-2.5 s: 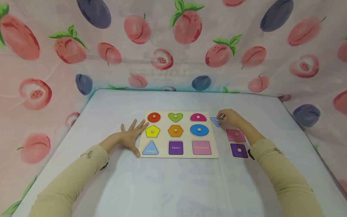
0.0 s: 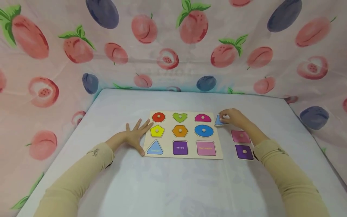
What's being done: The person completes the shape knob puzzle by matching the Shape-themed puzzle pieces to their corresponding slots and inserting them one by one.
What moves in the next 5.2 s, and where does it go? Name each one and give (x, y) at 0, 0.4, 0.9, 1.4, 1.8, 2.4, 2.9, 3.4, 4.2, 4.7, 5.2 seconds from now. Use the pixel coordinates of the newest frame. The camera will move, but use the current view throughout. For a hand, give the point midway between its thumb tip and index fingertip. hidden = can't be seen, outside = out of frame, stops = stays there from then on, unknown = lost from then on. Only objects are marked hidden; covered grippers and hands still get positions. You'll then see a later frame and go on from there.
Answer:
light blue triangle puzzle piece: (220, 121) (217, 122) (213, 123) (207, 124) (200, 126) (190, 129) (181, 132) (172, 139) (154, 149) stops
right hand: (221, 120) (218, 122) (215, 122) (208, 123) (202, 125) (191, 129) (182, 133) (171, 139) (156, 148) (153, 147) (153, 147)

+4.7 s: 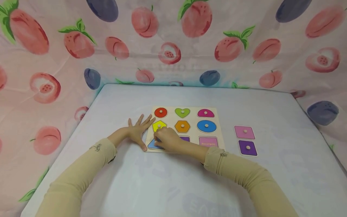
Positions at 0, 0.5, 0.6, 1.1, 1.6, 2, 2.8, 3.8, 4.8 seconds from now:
right hand: (156, 143) (156, 143) (156, 143) (156, 144) (159, 145) (167, 142) (195, 138) (232, 143) (250, 145)

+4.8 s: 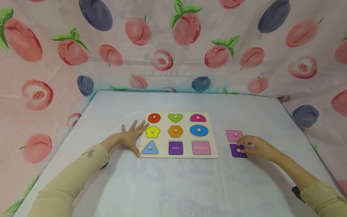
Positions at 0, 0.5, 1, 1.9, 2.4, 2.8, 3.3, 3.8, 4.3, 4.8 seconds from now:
purple square puzzle piece: (239, 151) (238, 151) (238, 151) (230, 147) (220, 142) (213, 139) (205, 137) (197, 136) (188, 139) (181, 142)
right hand: (239, 149) (237, 151) (238, 151) (229, 148) (219, 142) (213, 140) (205, 138) (197, 137) (188, 140) (181, 143)

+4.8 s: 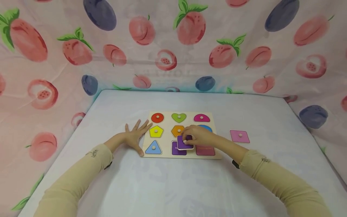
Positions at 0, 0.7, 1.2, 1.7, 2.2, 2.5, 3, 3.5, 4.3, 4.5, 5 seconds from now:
purple square puzzle piece: (185, 142) (180, 146) stops
right hand: (185, 143) (180, 146) (178, 148) (179, 148) (178, 148) (179, 147) (178, 148) (178, 148) (192, 145) (195, 144) (212, 139)

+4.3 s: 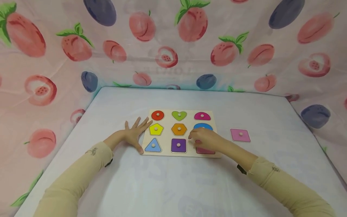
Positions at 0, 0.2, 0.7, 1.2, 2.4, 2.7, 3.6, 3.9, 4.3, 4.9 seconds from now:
pink rectangle puzzle piece: (240, 135) (240, 135) (240, 135) (240, 135) (241, 134) (242, 134) (243, 134) (242, 135) (242, 135) (232, 135)
right hand: (192, 143) (195, 143) (212, 137) (224, 134) (240, 134) (241, 135) (241, 135) (241, 135) (240, 135) (232, 135)

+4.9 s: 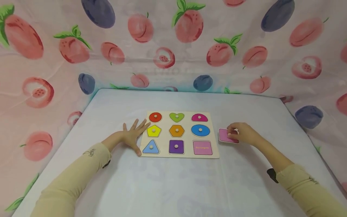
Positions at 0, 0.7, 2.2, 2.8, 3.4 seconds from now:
pink rectangle puzzle piece: (228, 136) (218, 138) (203, 146) stops
right hand: (228, 135) (217, 138) (202, 146) stops

